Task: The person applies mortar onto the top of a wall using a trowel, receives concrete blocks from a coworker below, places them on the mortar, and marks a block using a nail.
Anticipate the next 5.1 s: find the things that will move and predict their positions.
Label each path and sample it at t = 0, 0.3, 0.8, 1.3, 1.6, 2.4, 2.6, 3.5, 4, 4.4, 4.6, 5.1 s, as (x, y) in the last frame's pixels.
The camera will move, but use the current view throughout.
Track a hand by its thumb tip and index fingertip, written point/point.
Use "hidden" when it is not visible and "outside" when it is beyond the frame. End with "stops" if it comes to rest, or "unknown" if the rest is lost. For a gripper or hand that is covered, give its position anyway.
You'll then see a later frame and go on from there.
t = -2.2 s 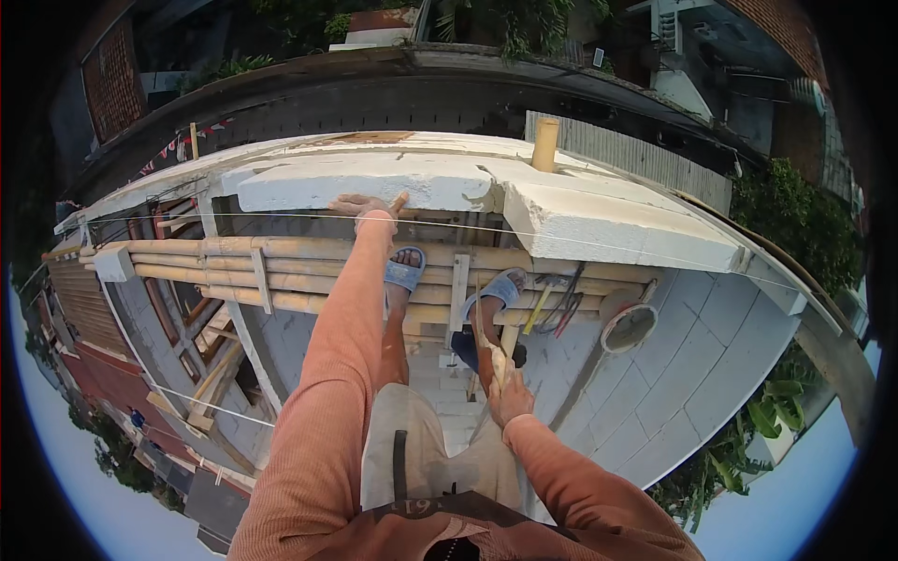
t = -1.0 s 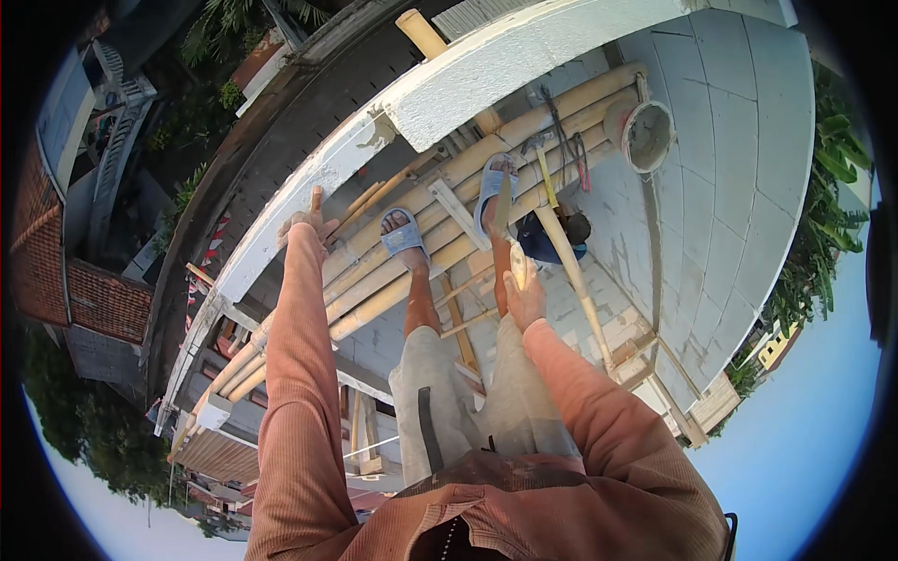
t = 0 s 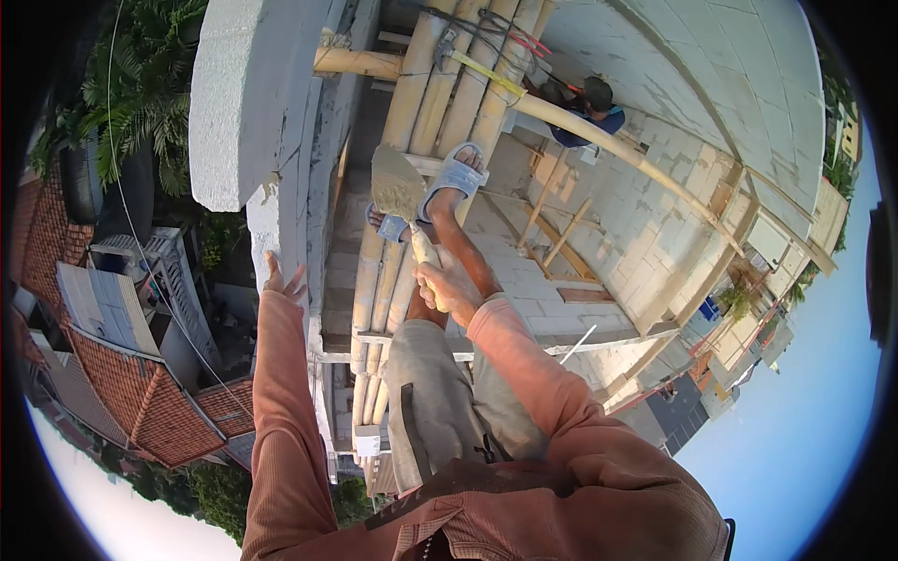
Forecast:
wooden-handled mortar trowel: (407, 206) (399, 207) (399, 197) (406, 196) (398, 199) (438, 182) (504, 141) outside outside outside outside outside
left hand: (266, 251)/(281, 267) (259, 258)/(274, 275) (251, 262)/(260, 286) (257, 258)/(261, 281) (254, 260)/(265, 281) (266, 252)/(280, 274) (273, 267)/(282, 289) (474, 343)/(397, 326) (481, 339)/(408, 323) (479, 337)/(406, 323) (474, 336)/(400, 324) (454, 336)/(383, 312)
right hand: (417, 270)/(422, 265) (397, 257)/(405, 256) (395, 250)/(399, 250) (400, 249)/(407, 249) (394, 253)/(399, 252) (431, 237)/(429, 240) (496, 189)/(497, 200) outside outside outside outside (606, 20)/(602, 21)

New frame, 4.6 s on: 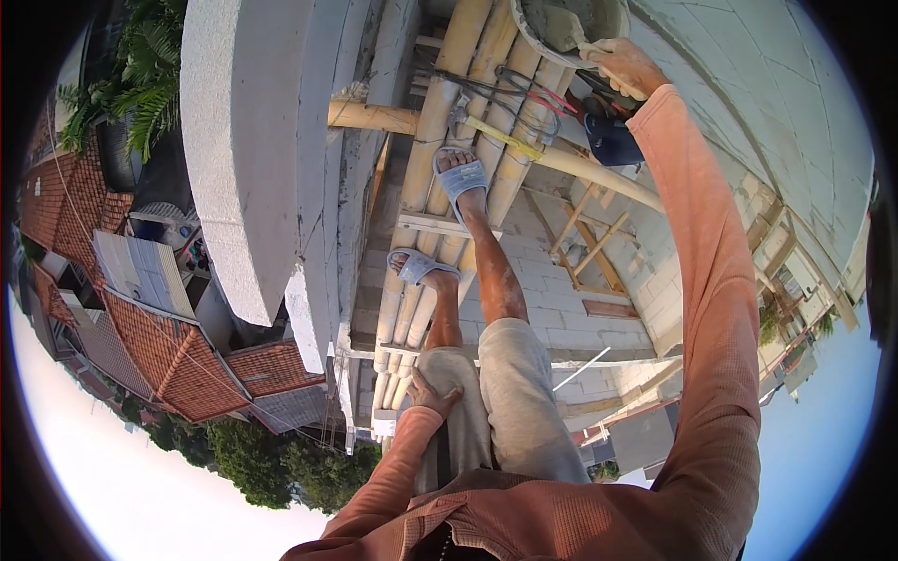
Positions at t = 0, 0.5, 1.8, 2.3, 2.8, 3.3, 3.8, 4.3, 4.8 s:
wooden-handled mortar trowel: (575, 38) (642, 81) outside (533, 39) (577, 28) (605, 41) hidden outside (532, 47)
left hand: (462, 392)/(407, 370) (447, 389)/(394, 359) (456, 369)/(424, 358) (448, 370)/(417, 356) (453, 369)/(420, 354) stops
right hand: (582, 56)/(587, 56) (632, 112)/(629, 107) (379, 17)/outside (524, 106)/(543, 82) (570, 46)/(576, 45) (631, 88)/(607, 80) unknown

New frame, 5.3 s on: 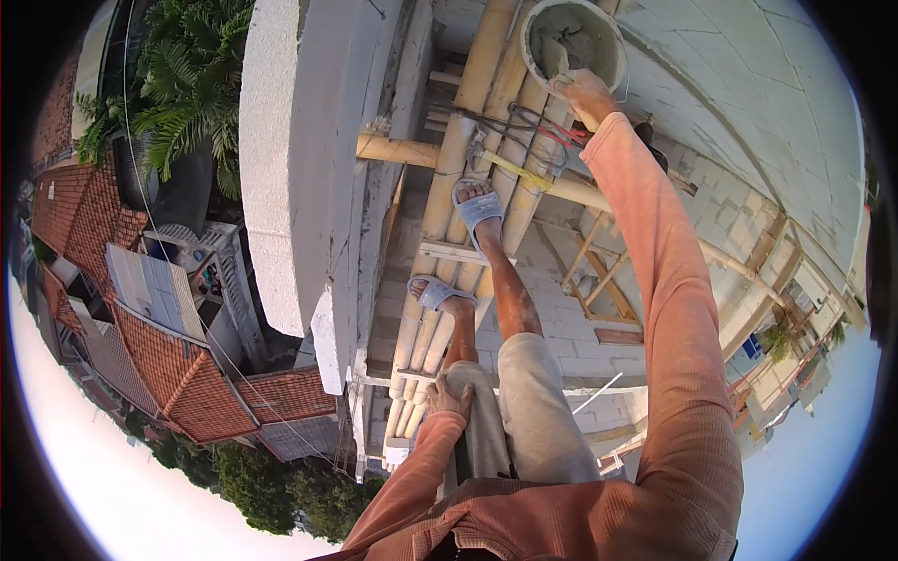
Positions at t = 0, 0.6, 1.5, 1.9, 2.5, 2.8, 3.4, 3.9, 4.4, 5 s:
wooden-handled mortar trowel: (561, 65) (573, 68) (449, 175) (609, 69) (599, 76) (588, 83) (306, 133) outside (302, 222) (616, 71)
right hand: (550, 87)/(559, 86) (599, 119)/(574, 108) (458, 232)/(468, 201) (601, 87)/(606, 92) (614, 100)/(599, 103) (626, 142)/(596, 130) (404, 161)/(354, 130) outside (372, 265)/(354, 232) (613, 92)/(620, 100)

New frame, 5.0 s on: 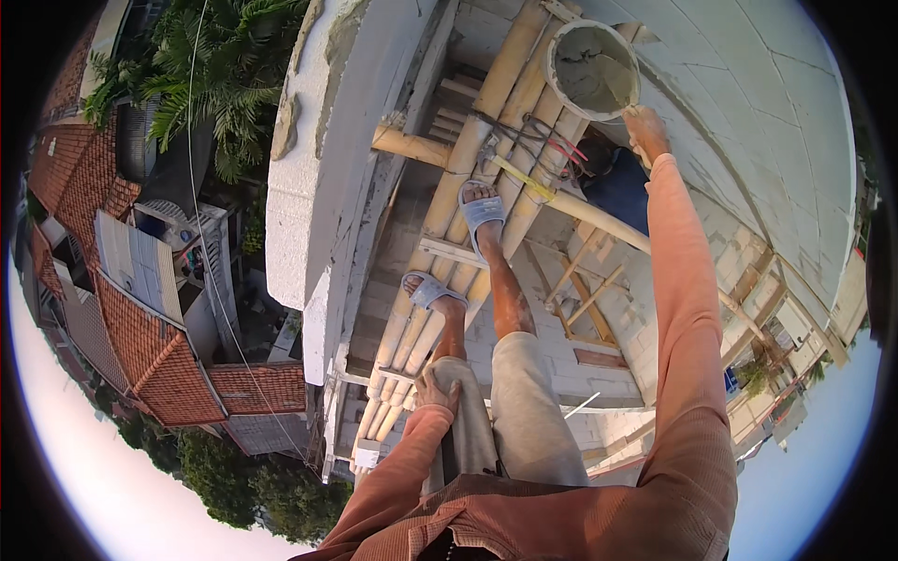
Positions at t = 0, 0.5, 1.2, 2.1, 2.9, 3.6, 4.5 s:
wooden-handled mortar trowel: (623, 93) (605, 104) (392, 151) (317, 224) (602, 107) (587, 93) outside
right hand: (618, 111)/(624, 120) (617, 121)/(610, 130) (398, 225)/(401, 195) (389, 247)/(358, 212) (611, 160)/(618, 145) (597, 123)/(602, 120) outside

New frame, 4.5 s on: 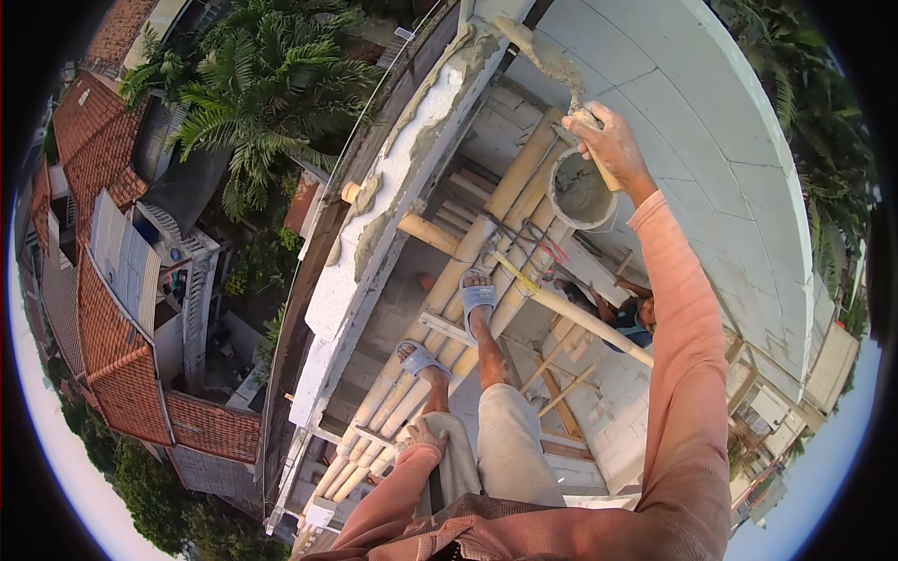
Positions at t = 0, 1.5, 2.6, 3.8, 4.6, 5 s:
wooden-handled mortar trowel: (565, 79) (585, 40) (609, 196) (408, 279) (400, 173) (553, 216)
left hand: (449, 434)/(419, 419) (455, 434)/(427, 421) (446, 435)/(420, 417) (431, 436)/(407, 420) (428, 434)/(404, 417) (425, 432)/(402, 414)
right hand: (572, 121)/(579, 126) (599, 58)/(615, 74) (605, 215)/(615, 213) (409, 318)/(414, 304) (436, 209)/(438, 194) (543, 241)/(543, 239)

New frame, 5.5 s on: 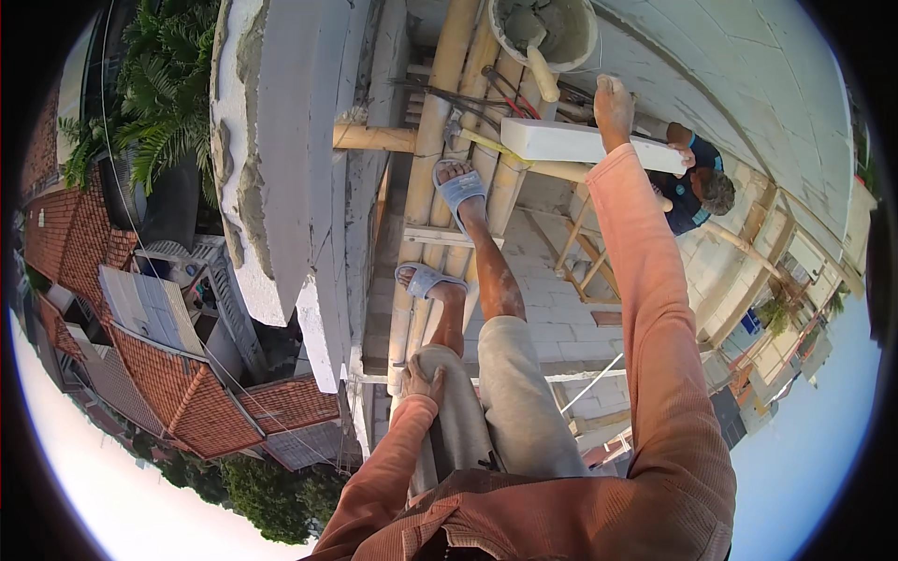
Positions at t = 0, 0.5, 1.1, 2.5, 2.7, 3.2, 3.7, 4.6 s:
white concrete block: (584, 146) (600, 153) (578, 175) (448, 308) (403, 207) (231, 197) (244, 117) (229, 113)
left hand: (444, 370)/(412, 354) (454, 226)/(432, 217) (419, 225)/(404, 227) (327, 376)/(331, 335) (349, 370)/(343, 341) (294, 322)/(291, 292) (292, 296)/(295, 271) (278, 288)/(303, 247)
right hand: (604, 79)/(602, 83) (616, 125)/(598, 133) (608, 170)/(605, 167) (608, 355)/(434, 303) (446, 243)/(269, 301) outside/(137, 116) outside/(155, 78) outside/(147, 44)

